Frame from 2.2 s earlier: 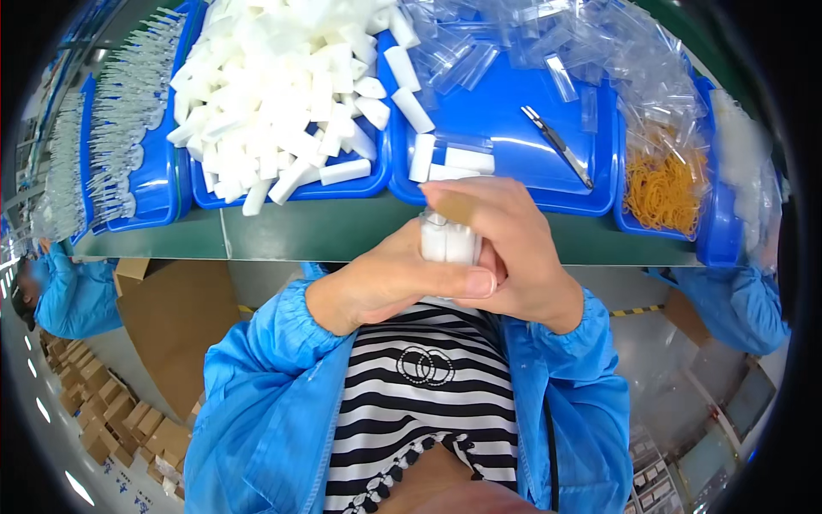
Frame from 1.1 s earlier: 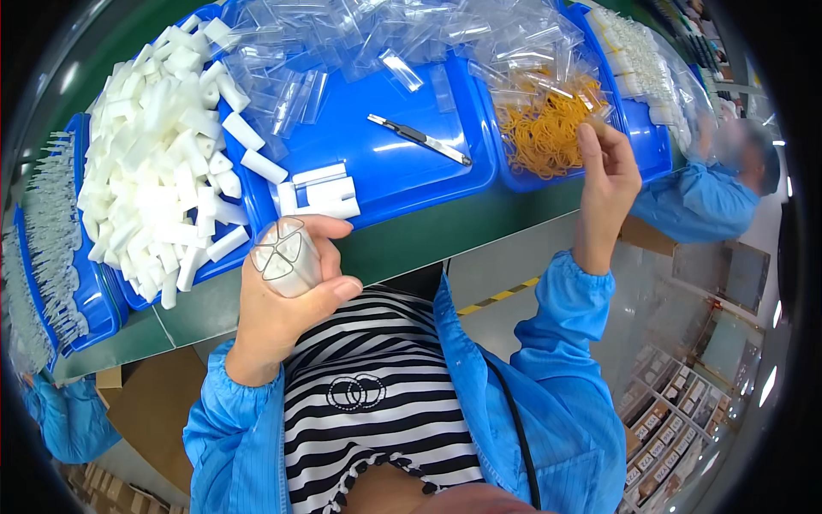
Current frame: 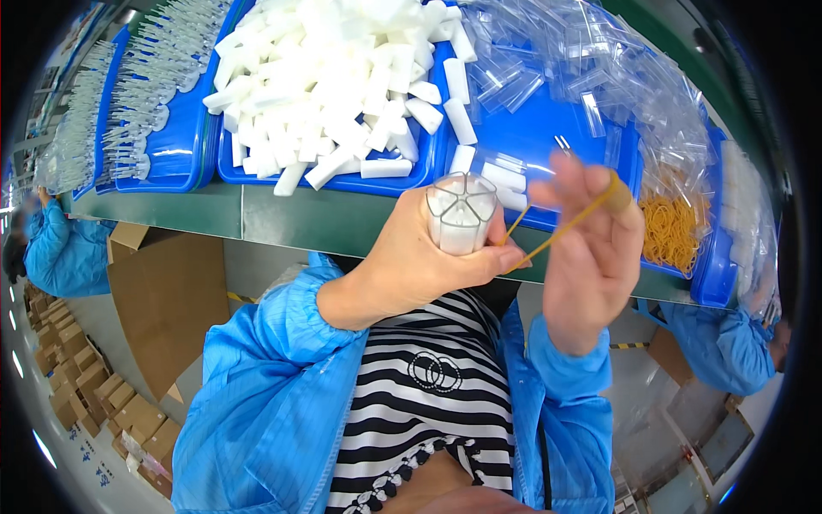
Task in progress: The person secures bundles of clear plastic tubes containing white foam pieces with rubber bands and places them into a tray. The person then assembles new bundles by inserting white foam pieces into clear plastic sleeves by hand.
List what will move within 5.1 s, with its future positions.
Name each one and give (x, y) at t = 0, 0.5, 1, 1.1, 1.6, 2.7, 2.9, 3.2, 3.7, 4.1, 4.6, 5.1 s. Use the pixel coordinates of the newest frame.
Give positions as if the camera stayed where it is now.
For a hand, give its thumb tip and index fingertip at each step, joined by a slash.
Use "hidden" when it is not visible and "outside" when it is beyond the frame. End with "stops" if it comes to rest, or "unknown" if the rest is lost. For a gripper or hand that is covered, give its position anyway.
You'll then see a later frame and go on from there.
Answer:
bundle of foam-filled clear tubes: (461, 213) (374, 210) (482, 317) (466, 277) (478, 263) (508, 244) (498, 265) (488, 247) (483, 242) (489, 242) (497, 229) (487, 246)
yellow rubber band: (561, 229) (464, 251) (539, 220) (432, 274) (443, 258) (508, 243) (498, 265) (489, 244) (483, 240) (490, 239) (499, 225) (487, 245)
left hand: (519, 255)/(499, 239) (459, 309)/(419, 213) (511, 317)/(528, 284) (498, 282)/(508, 224) (494, 269)/(469, 123) (482, 302)/(475, 159) (470, 301)/(488, 209) (460, 274)/(477, 187) (463, 276)/(484, 186) (469, 289)/(478, 179) (477, 276)/(486, 168) (449, 276)/(480, 194)
right hand: (583, 247)/(566, 206) (515, 279)/(549, 238) (611, 158)/(633, 109) (579, 178)/(612, 111) (559, 280)/(607, 125) (495, 281)/(537, 200) (491, 303)/(527, 218) (486, 287)/(527, 207) (488, 279)/(519, 206) (484, 293)/(531, 211) (485, 279)/(526, 204) (489, 282)/(525, 212)

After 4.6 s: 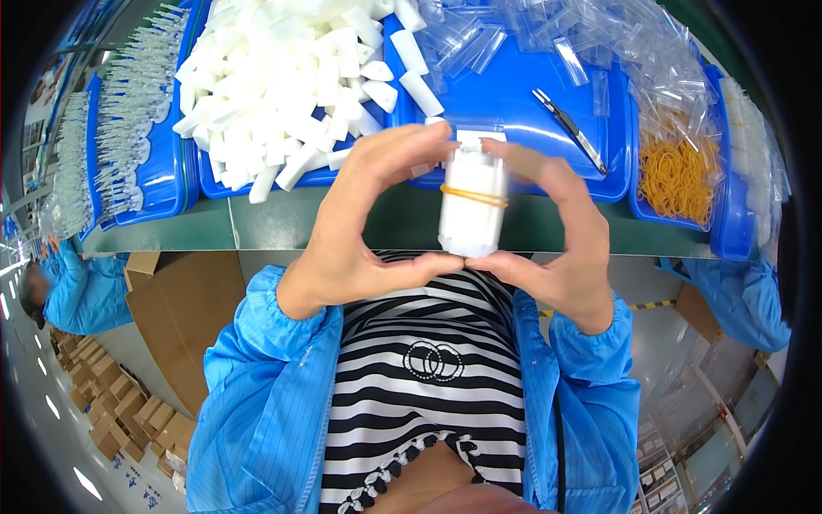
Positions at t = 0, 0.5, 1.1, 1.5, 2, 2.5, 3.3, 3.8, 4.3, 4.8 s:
bundle of foam-filled clear tubes: (473, 200) (467, 221) (462, 209) (465, 219) (459, 207) (466, 203) (463, 191) (431, 198) (438, 208) (437, 204)
yellow rubber band: (474, 197) (467, 220) (462, 205) (465, 219) (459, 213) (467, 220) (464, 201) (415, 213) (422, 224) (420, 218)
metal tweezers: (570, 131) (570, 131) (570, 131) (570, 131) (570, 131) (570, 131) (556, 114) (531, 173) (478, 208) (482, 195)
left hand: (460, 255)/(446, 136) (436, 257)/(448, 166) (444, 248)/(450, 161) (445, 261)/(442, 170) (451, 231)/(445, 140) (454, 221)/(479, 155) (471, 199)/(477, 134) (461, 220)/(460, 166) (472, 232)/(463, 181) (466, 226)/(460, 176)
right hand: (472, 257)/(500, 169) (478, 259)/(500, 178) (470, 252)/(498, 168) (479, 256)/(488, 172) (470, 242)/(495, 152) (472, 229)/(496, 168) (571, 133)/(578, 109) (527, 188)/(524, 154) (498, 212)/(502, 194) (508, 200)/(510, 181)

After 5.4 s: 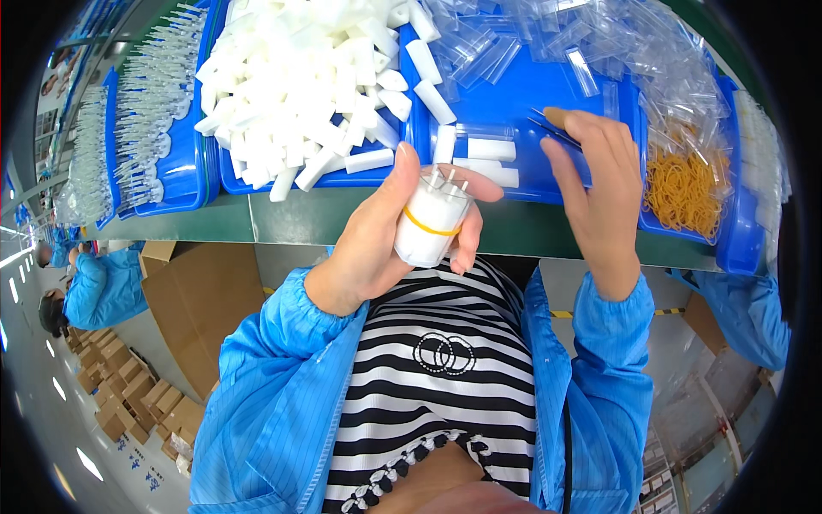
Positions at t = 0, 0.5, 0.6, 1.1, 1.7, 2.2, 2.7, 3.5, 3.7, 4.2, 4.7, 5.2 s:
bundle of foam-filled clear tubes: (432, 220) (456, 214) (474, 198) (468, 217) (771, 232) (761, 210) hidden hidden hidden hidden hidden hidden
yellow rubber band: (430, 227) (456, 215) (474, 196) (467, 215) hidden hidden hidden hidden hidden hidden hidden hidden
metal tweezers: (560, 134) (581, 147) stops
plastic base with thin prongs: hidden hidden hidden hidden hidden hidden hidden (178, 109) (160, 133) (429, 212) (469, 224) (447, 209)
white foam piece in clear sleeve: (434, 102) (434, 102) (434, 102) (434, 102) (434, 102) (434, 102) (434, 102) (434, 102) (434, 102) (505, 109) (532, 148) (494, 158)
left hand: (381, 134)/(493, 191) (388, 144)/(485, 166) (405, 200)/(454, 134) (448, 262)/(427, 171) (453, 198)/(449, 119) (451, 219)/(454, 155) (457, 216)/(463, 163) (179, 112)/(176, 102) (165, 137)/(157, 128) (416, 246)/(421, 235) (443, 255)/(467, 253) (426, 238)/(449, 229)
right hand: (553, 144)/(559, 117) (468, 245)/(481, 160) (474, 245)/(494, 151) (477, 287)/(506, 154) (767, 222)/(778, 242) (762, 216)/(777, 222) (764, 230)/(777, 233) (498, 145)/(494, 136) (466, 123)/(466, 102) (509, 112)/(492, 68) (531, 127)/(524, 90) (517, 147)/(486, 113)

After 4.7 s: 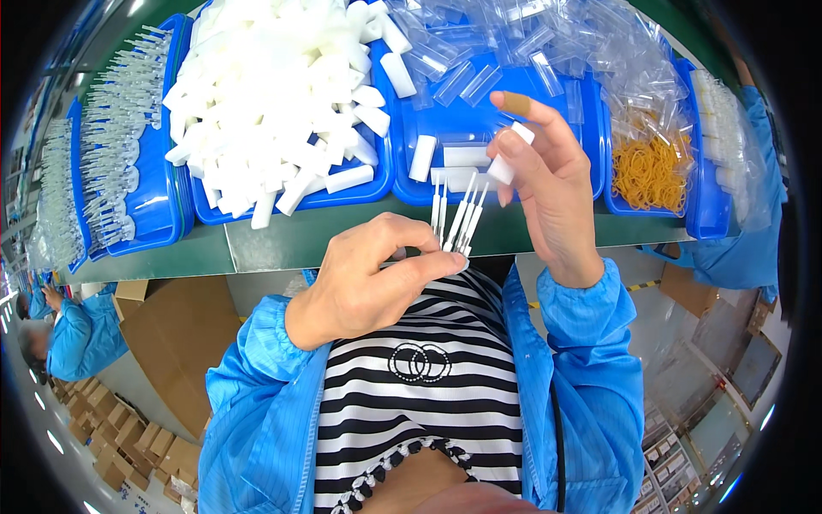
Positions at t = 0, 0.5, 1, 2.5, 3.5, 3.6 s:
plastic base with thin prongs: (453, 231) (431, 219) (421, 214) (424, 224) stops
white foam piece in clear sleeve: (510, 153) (475, 165) (461, 190) (443, 217) (455, 222) (455, 222)
white foam piece in clear sleeve: (478, 181) hidden hidden (500, 147) (461, 178) (461, 178)
left hand: (430, 263)/(457, 259) (412, 249)/(437, 238) (406, 232)/(416, 217) (411, 255)/(428, 245) (417, 256)/(436, 247) (416, 257)/(435, 245)
right hand: (508, 133)/(496, 97) (496, 153)/(462, 123) (478, 177)/(446, 140) (502, 149)/(496, 108) (473, 165)/(470, 141) (474, 164)/(471, 140)

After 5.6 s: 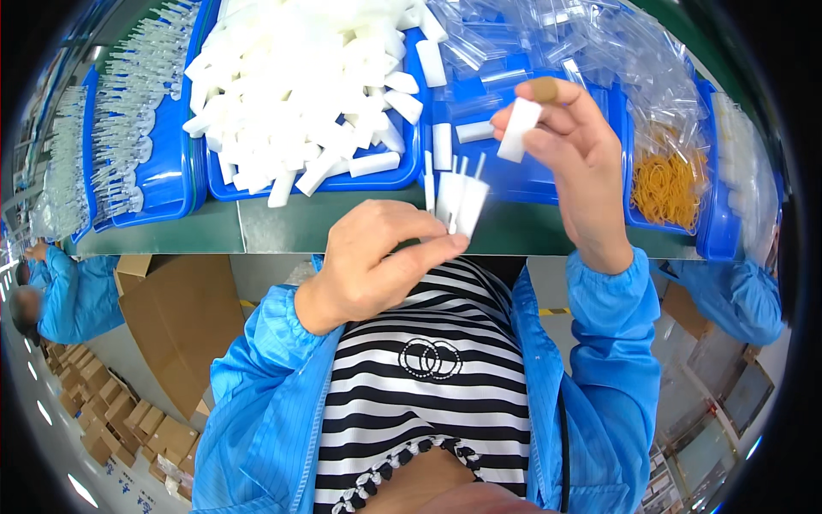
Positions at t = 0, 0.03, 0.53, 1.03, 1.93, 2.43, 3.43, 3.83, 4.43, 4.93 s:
plastic base with thin prongs: (450, 216) (456, 221) (478, 233) (463, 221) (451, 220) (434, 211) (462, 220) (465, 224) (459, 221) (452, 218)
white foam piece in clear sleeve: (471, 207) (478, 213) (501, 227) (486, 218) hidden hidden hidden hidden hidden hidden
white foam piece in clear sleeve: (450, 197) (456, 200) (481, 213) (463, 202) hidden hidden hidden hidden hidden hidden
white foam piece in clear sleeve: (519, 130) (525, 128) (517, 150) (499, 166) (469, 210) (448, 194) hidden hidden hidden hidden
white foam piece in clear sleeve: (475, 131) (475, 131) (475, 131) (475, 131) (475, 131) (474, 137) (501, 167) (512, 139) (489, 167) (462, 201)
left hand: (432, 245)/(458, 241) (435, 250)/(463, 248) (457, 264)/(483, 257) (450, 256)/(471, 243) (445, 241)/(441, 217) (425, 231)/(440, 225) (447, 262)/(470, 246) (445, 264)/(473, 247) (446, 262)/(469, 246) (439, 235)/(444, 217)
right hand: (523, 138)/(512, 95) (530, 133)/(519, 88) (534, 147)/(520, 112) (518, 152)/(507, 131) (485, 200)/(478, 167) (501, 141)/(492, 129) (492, 156)/(484, 128) (518, 124)/(508, 99) (504, 147)/(487, 125) (471, 207)/(471, 183)

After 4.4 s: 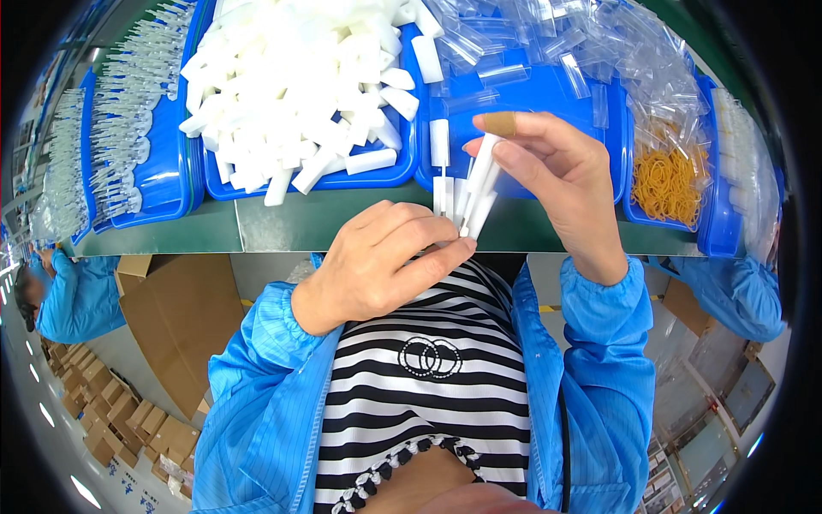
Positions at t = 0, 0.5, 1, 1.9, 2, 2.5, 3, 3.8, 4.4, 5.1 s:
plastic base with thin prongs: (456, 218) (449, 214) (417, 202) (435, 204) (441, 207) (435, 204) (468, 195) (475, 199) (468, 197) (436, 193)
white foam piece in clear sleeve: (485, 163) (459, 198) (439, 183) hidden hidden hidden hidden hidden hidden hidden
white foam piece in clear sleeve: (439, 141) (439, 141) (439, 141) (494, 108) (476, 129) (442, 188) hidden hidden hidden hidden
left hand: (444, 259)/(466, 243) (437, 232)/(440, 214) (409, 223)/(413, 210) (415, 241)/(442, 219) (422, 242)/(447, 222) (413, 232)/(427, 211) (452, 222)/(453, 170) (457, 181)/(471, 156) (466, 219)/(463, 175) (447, 220)/(447, 182)
right hand: (501, 143)/(484, 120) (468, 204)/(467, 179) (467, 144)/(479, 109) (503, 105)/(509, 79) (492, 116)/(496, 94) (466, 176)/(466, 160) (495, 191)/(516, 146) (542, 190)/(565, 151) (485, 226)/(514, 190) (509, 153)/(521, 120)

